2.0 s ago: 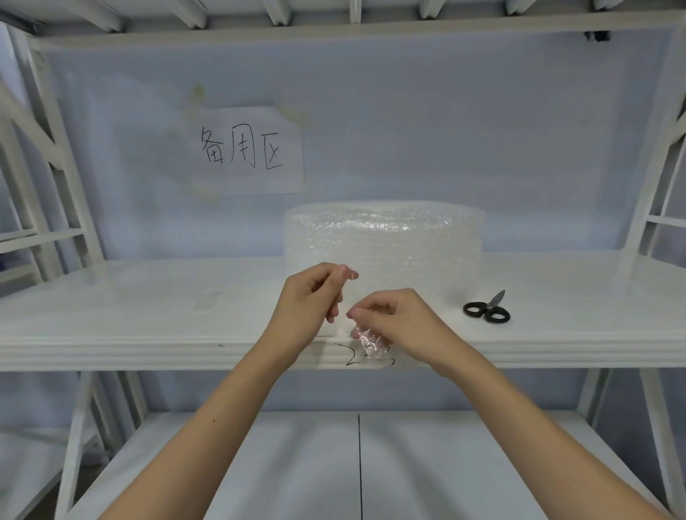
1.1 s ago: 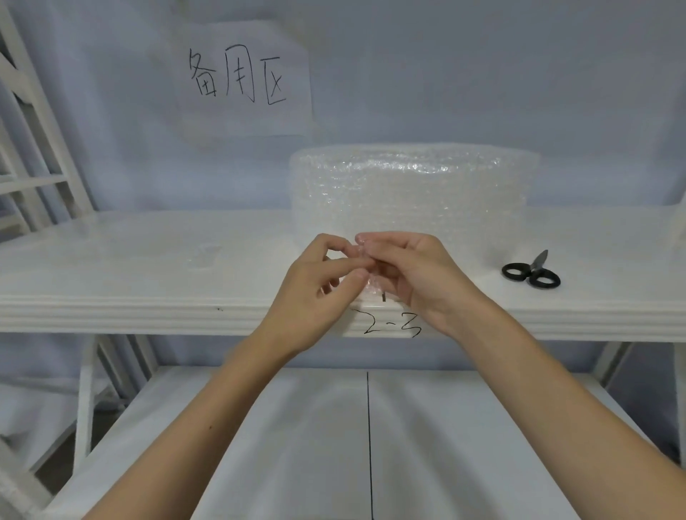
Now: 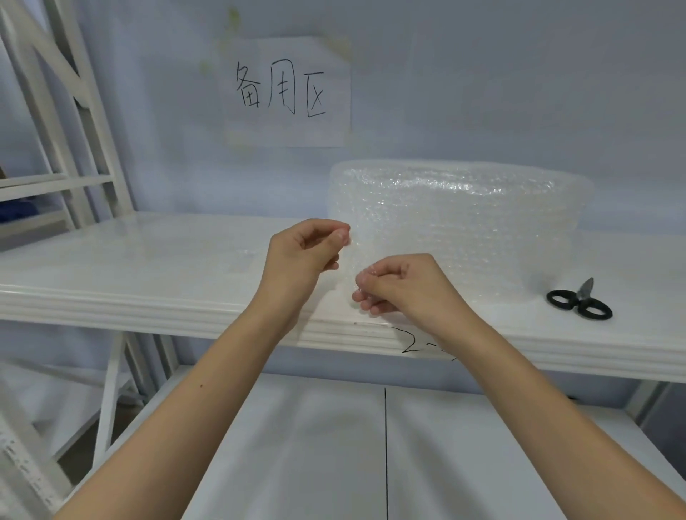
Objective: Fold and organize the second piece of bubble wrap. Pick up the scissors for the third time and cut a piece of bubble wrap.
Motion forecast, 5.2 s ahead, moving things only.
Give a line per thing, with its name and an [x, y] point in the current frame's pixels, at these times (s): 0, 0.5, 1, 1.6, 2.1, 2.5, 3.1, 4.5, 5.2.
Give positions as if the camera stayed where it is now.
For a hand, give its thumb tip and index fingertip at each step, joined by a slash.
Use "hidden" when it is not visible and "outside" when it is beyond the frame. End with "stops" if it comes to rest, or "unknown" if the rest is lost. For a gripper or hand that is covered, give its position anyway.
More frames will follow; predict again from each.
small clear bubble wrap piece: [352, 263] [354, 271] [353, 265] [353, 268] [353, 256] [348, 254] [345, 255] [252, 263] [254, 264]
left hand: [342, 234]/[349, 230] [348, 233]/[355, 254] [353, 239]/[364, 237] [357, 235]/[366, 234] [353, 230]/[360, 229] [347, 229]/[353, 232] [342, 223]/[352, 238] [266, 252]/[256, 258] [362, 238]/[349, 263]
right hand: [359, 278]/[357, 286] [354, 261]/[346, 270] [357, 270]/[348, 269] [354, 276]/[342, 275] [352, 266]/[346, 271] [349, 267]/[343, 273] [347, 260]/[342, 268] [366, 262]/[355, 255] [566, 283]/[581, 315]

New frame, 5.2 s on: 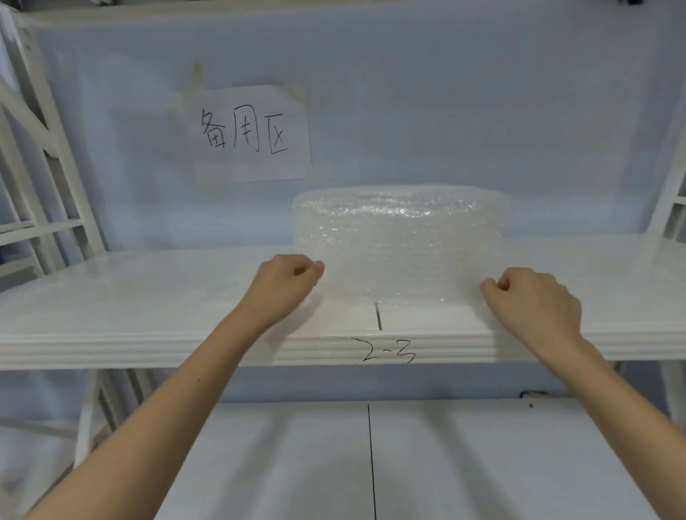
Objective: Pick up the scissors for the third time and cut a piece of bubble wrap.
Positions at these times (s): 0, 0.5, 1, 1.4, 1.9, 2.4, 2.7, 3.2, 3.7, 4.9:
black-handled scissors: [518, 301] [528, 302] [548, 316] [555, 306] [443, 383] [447, 383] [436, 373] [430, 361] [433, 362] [427, 344]
left hand: [319, 260]/[311, 284] [383, 275]/[357, 265] [388, 304]/[389, 300] [387, 292]/[384, 296] [388, 316]/[387, 316] [398, 291]/[403, 311] [398, 315]/[403, 336] [388, 316]/[400, 332] [387, 315]/[399, 329] [394, 321]/[405, 336]
right hand: [495, 285]/[508, 310] [526, 306]/[558, 311] [542, 319]/[574, 314] [545, 329]/[541, 341] [412, 406]/[416, 421] [451, 385]/[443, 435] [433, 368]/[431, 419] [420, 359]/[432, 403] [430, 358]/[435, 403] [419, 337]/[428, 380]

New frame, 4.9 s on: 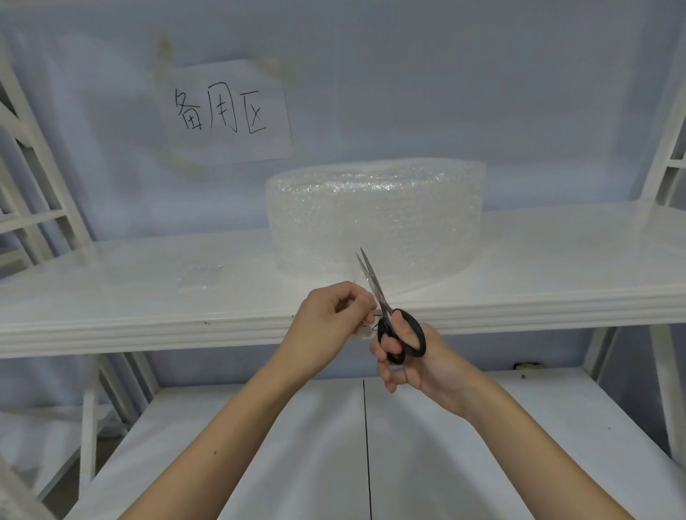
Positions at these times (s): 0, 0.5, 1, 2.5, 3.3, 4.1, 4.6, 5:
black-handled scissors: [388, 316] [391, 319] [393, 314] [396, 300] [391, 294] [388, 279] [389, 280] [390, 272]
small clear bubble wrap piece: hidden hidden hidden [375, 290] [375, 293] [383, 307] [386, 303] [388, 304]
left hand: [365, 297]/[376, 311] [365, 262]/[363, 292] [367, 272]/[371, 300] [364, 241]/[360, 277] [366, 253]/[360, 287] [377, 261]/[368, 304] [364, 233]/[365, 265] [367, 239]/[362, 271]
right hand: [385, 311]/[396, 353] [386, 320]/[398, 358] [392, 315]/[402, 353] [396, 305]/[406, 339] [390, 300]/[401, 335] [386, 285]/[379, 319] [389, 286]/[398, 322] [383, 271]/[396, 311]

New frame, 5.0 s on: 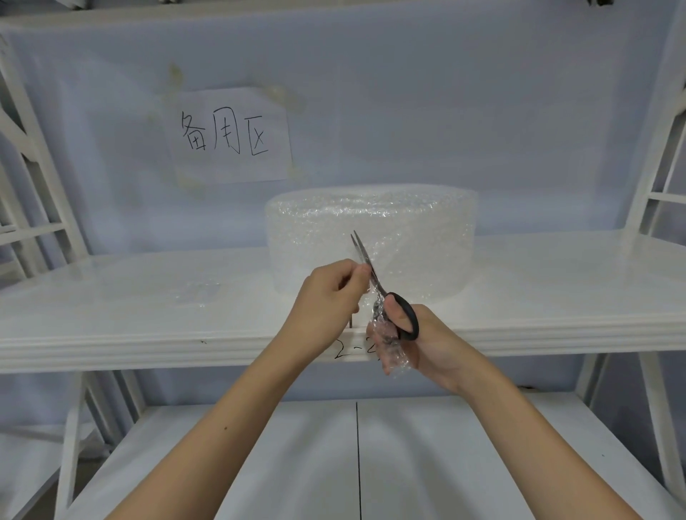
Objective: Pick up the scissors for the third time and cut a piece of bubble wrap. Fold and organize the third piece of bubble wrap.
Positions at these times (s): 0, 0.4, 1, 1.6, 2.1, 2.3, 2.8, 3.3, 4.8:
black-handled scissors: [386, 297] [385, 287] [423, 256] [475, 268] [487, 284] [492, 291] stops
small clear bubble wrap piece: [384, 327] [382, 331] [365, 328] [355, 323] [343, 320] [339, 315] [310, 324] [284, 306] [233, 285]
left hand: [365, 263]/[359, 294] [375, 279]/[368, 310] [344, 277]/[345, 309] [337, 273]/[338, 304] [330, 267]/[349, 284] [326, 261]/[345, 279] [296, 288]/[307, 271] [267, 312]/[299, 277] [214, 269]/[220, 280]
right hand: [379, 296]/[392, 334] [375, 285]/[391, 328] [398, 262]/[394, 274] [464, 268]/[466, 301] [472, 282]/[487, 299] [358, 294]/[358, 309] [302, 295]/[297, 303] [297, 275]/[289, 277] [235, 273]/[243, 257]

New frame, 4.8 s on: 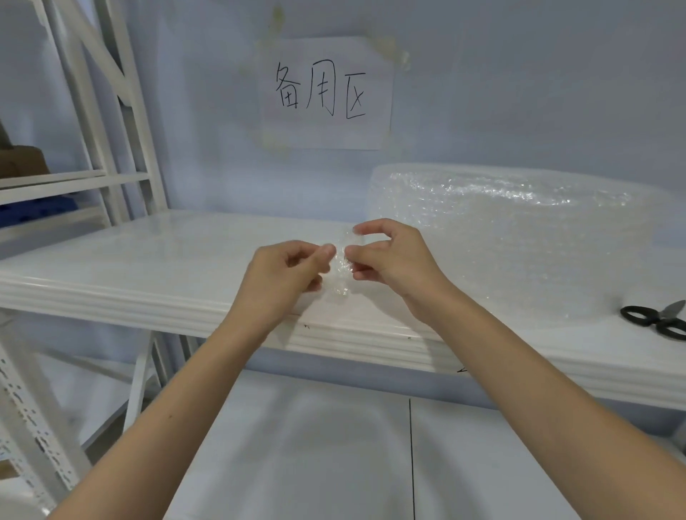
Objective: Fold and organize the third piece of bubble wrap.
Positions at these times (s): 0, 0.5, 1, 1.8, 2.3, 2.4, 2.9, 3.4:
small clear bubble wrap piece: [343, 266] [320, 263] [313, 261] [303, 264] stops
left hand: [326, 245]/[329, 258] [249, 217]/[259, 220] [227, 225]/[245, 225] [238, 217]/[256, 219] [270, 245]/[273, 239] [275, 251]/[276, 242] [277, 258]/[285, 253] [266, 248]/[275, 251]
right hand: [347, 252]/[354, 234] [334, 252]/[343, 238] [328, 251]/[337, 237] [325, 253]/[320, 247] [320, 263]/[321, 270] [318, 263]/[321, 266] [321, 267]/[312, 267] [330, 261]/[319, 270]

